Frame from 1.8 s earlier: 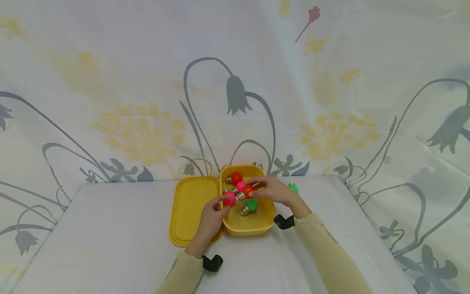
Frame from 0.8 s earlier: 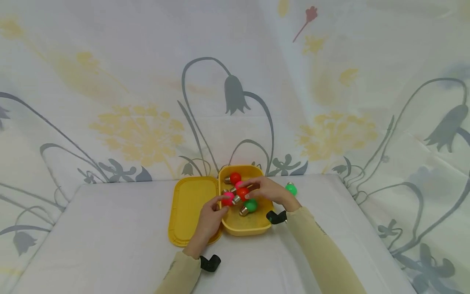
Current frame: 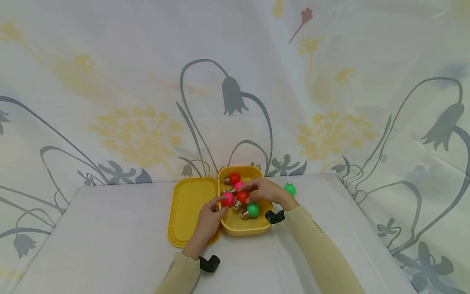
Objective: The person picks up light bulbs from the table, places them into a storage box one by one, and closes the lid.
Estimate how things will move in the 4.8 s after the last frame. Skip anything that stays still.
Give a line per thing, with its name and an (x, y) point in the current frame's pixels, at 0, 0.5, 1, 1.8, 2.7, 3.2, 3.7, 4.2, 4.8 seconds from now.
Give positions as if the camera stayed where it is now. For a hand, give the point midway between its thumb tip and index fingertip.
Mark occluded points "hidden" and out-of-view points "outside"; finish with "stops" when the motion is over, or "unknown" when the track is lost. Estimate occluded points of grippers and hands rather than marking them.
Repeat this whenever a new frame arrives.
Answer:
right hand: (244, 196) (245, 199) (245, 200) (245, 201) (244, 194) (247, 188) (256, 180) (268, 178) (281, 179)

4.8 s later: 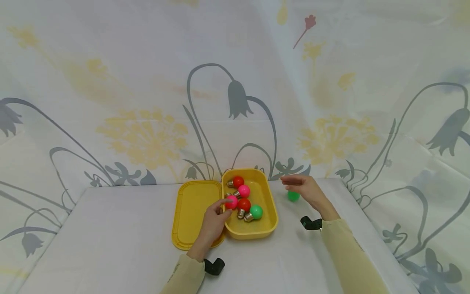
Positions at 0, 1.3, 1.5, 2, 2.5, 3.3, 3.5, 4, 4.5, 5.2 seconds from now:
green light bulb: (293, 195) (292, 193) (292, 193) (292, 193) (292, 194) (294, 194) (294, 194) (294, 192) (294, 190) (292, 185)
right hand: (285, 182) (294, 190) (293, 190) (292, 192) (292, 192) (293, 193) (294, 192) (295, 191) (295, 189) (293, 185)

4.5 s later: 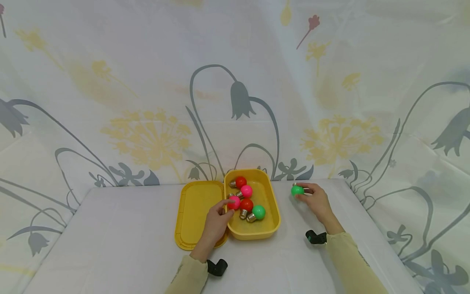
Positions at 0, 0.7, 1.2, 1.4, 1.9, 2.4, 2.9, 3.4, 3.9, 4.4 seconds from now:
green light bulb: (297, 191) (295, 186) (291, 182) (290, 182) (285, 181) (276, 182) (267, 182) (262, 182) (258, 183) (254, 186)
right hand: (298, 189) (296, 185) (292, 181) (290, 181) (286, 180) (276, 181) (267, 182) (262, 181) (259, 183) (255, 186)

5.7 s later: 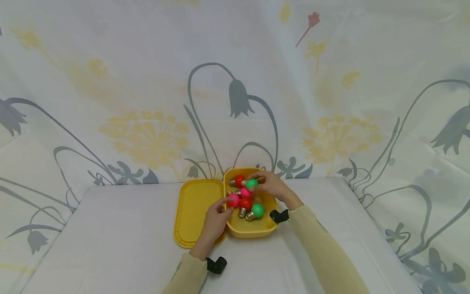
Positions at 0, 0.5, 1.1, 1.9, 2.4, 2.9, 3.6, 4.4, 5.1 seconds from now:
green light bulb: (250, 185) (250, 192) (251, 195) (251, 198) stops
left hand: (235, 204) (235, 203) (235, 203) (235, 203) (235, 204) (236, 204) (236, 203) (237, 203) (224, 200)
right hand: (250, 185) (251, 191) (253, 194) (253, 197) (252, 197) (252, 195) (253, 187) (262, 185) (266, 189)

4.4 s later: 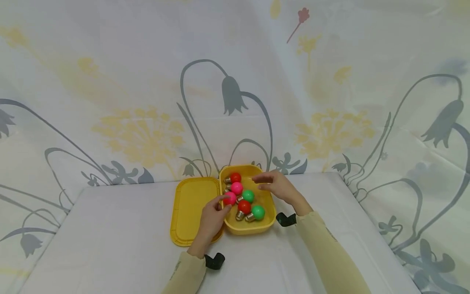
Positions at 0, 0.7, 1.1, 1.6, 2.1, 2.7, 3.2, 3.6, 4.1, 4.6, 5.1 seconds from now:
yellow box lid: (196, 211) (196, 211) (196, 211) (196, 211) (196, 211) (196, 211) (194, 212) (191, 212) (187, 213) (184, 210) (186, 204)
left hand: (233, 200) (220, 198) (202, 197) (180, 203) (175, 202) (171, 203) (172, 204) (171, 204) (165, 205) (162, 204) (163, 201)
right hand: (258, 183) (261, 186) (260, 191) (244, 201) (215, 208) (199, 214) (202, 213) (205, 212) (203, 213) (202, 209) (210, 202)

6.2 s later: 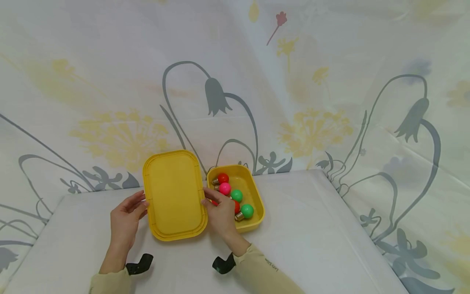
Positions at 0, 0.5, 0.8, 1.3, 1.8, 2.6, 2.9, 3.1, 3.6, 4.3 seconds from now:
yellow box lid: (175, 195) (173, 192) (172, 191) (169, 191) (168, 195) (170, 204) (172, 207) (175, 205) (181, 204) (196, 204)
left hand: (148, 195) (148, 193) (146, 193) (146, 192) (143, 191) (143, 194) (146, 195) (148, 196) (155, 198) (172, 201)
right hand: (205, 193) (207, 190) (206, 190) (207, 192) (207, 191) (206, 194) (205, 196) (207, 193) (210, 191) (221, 192)

